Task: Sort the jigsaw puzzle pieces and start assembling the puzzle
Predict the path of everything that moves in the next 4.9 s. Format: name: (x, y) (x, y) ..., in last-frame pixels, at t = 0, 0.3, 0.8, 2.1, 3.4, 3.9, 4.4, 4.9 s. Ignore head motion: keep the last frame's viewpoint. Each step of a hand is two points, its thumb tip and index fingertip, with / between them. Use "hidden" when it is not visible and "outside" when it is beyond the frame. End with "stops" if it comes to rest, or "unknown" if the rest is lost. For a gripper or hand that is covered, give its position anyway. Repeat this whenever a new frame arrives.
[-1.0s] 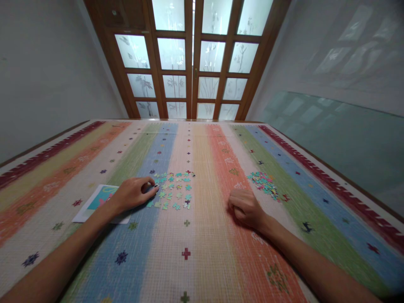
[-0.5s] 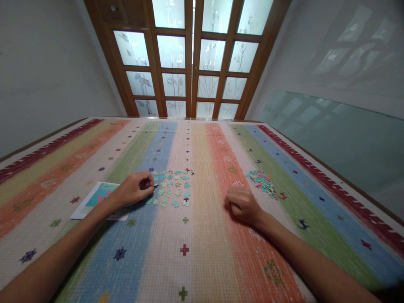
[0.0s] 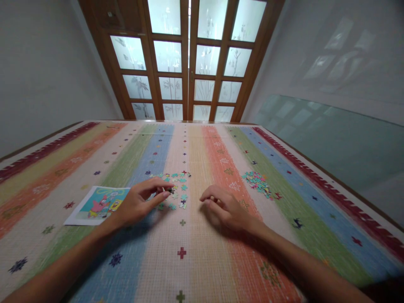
dark and white puzzle piece: (172, 191) (184, 215) (200, 203) (203, 213) (205, 223) stops
pale patterned puzzle piece: hidden hidden hidden (151, 195) (194, 225) (198, 223) stops
left hand: (167, 193)/(171, 190) (183, 214)/(181, 214) (161, 190)/(163, 189) (151, 194)/(146, 197) (192, 228)/(194, 228) (197, 227)/(198, 227) (197, 229)/(201, 232) (198, 233)/(202, 230)
right hand: (208, 202)/(203, 205) (188, 219)/(186, 217) (200, 203)/(203, 205) (208, 214)/(201, 215) (207, 228)/(205, 224) (206, 227)/(203, 225) (205, 228)/(201, 225) (206, 223)/(201, 223)

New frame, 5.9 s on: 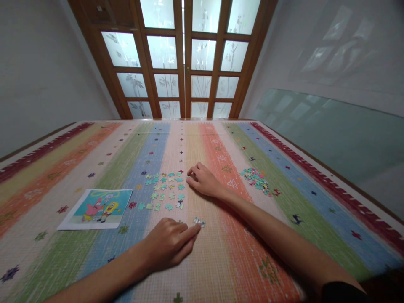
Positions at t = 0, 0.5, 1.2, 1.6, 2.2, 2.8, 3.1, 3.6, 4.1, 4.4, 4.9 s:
black-marked puzzle piece: (187, 175) (193, 183) (207, 213) (204, 219) (205, 220) (204, 220) (205, 221) hidden hidden hidden hidden
right hand: (188, 179)/(188, 177) (194, 185)/(193, 182) (209, 217)/(209, 214) (208, 225)/(207, 221) (209, 223)/(208, 221) (208, 223)/(211, 225) (209, 224)/(213, 225) (206, 221)/(208, 225) stops

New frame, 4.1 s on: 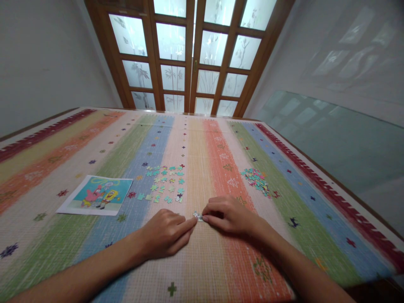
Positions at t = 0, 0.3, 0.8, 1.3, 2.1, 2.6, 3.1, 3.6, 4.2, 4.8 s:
yellow and white puzzle piece: (172, 180) (172, 180) (172, 180) (172, 180) (172, 180) (171, 179) (171, 179) (188, 205) (187, 219) (189, 220)
left hand: (192, 229)/(196, 225) (192, 228)/(196, 223) (191, 228)/(195, 224) (191, 227)/(196, 223) (191, 228)/(197, 223) (171, 182)/(173, 178) (171, 181)/(172, 180) (186, 206)/(194, 206) (192, 227)/(186, 221) (187, 221)/(186, 224)

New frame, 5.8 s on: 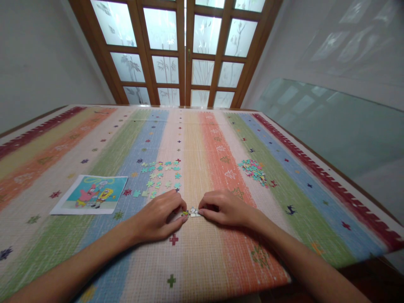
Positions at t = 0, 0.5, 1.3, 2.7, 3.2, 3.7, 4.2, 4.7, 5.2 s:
left hand: (185, 217)/(185, 215) (187, 216)/(187, 217) (187, 215)/(186, 217) (158, 164)/(161, 152) (157, 164)/(160, 155) (154, 159)/(159, 154) (162, 160)/(164, 161) (163, 161)/(164, 160) (164, 158)/(162, 158)
right hand: (201, 212)/(200, 215) (200, 210)/(200, 214) (199, 218)/(194, 221) (198, 219)/(194, 223) (197, 218)/(194, 222) stops

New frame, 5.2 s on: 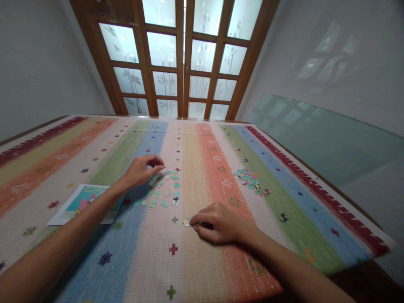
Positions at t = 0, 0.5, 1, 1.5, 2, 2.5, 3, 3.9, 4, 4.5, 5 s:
pastel multicolored puzzle piece: (165, 167) (182, 223) stops
left hand: (164, 167)/(163, 168) (182, 218)/(184, 223) (182, 220)/(185, 226) (183, 224)/(186, 224) (184, 226)/(186, 225) (182, 225)/(187, 223) (182, 228)/(186, 233) (183, 229)/(188, 232) (184, 231)/(188, 232) stops
right hand: (198, 228)/(191, 231) (198, 227)/(191, 230) (198, 227)/(191, 230) (198, 227)/(192, 230) (198, 228)/(190, 230) (206, 226)/(200, 221) (206, 227)/(201, 225) (204, 227)/(199, 225) stops

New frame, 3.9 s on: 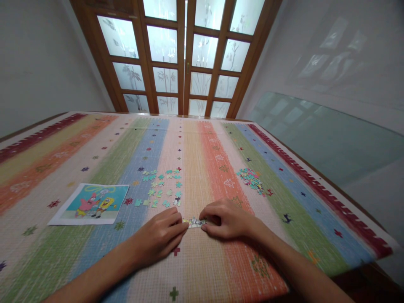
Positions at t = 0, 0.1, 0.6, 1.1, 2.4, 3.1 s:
left hand: (186, 230)/(190, 233) (186, 232)/(190, 232) (186, 234)/(189, 233) (186, 234)/(188, 234) (170, 197)/(168, 197) (179, 205)/(180, 207)
right hand: (206, 227)/(201, 225) (206, 228)/(201, 226) (204, 228)/(201, 226) (205, 229)/(201, 226) (204, 221)/(202, 222) (199, 215)/(197, 214)

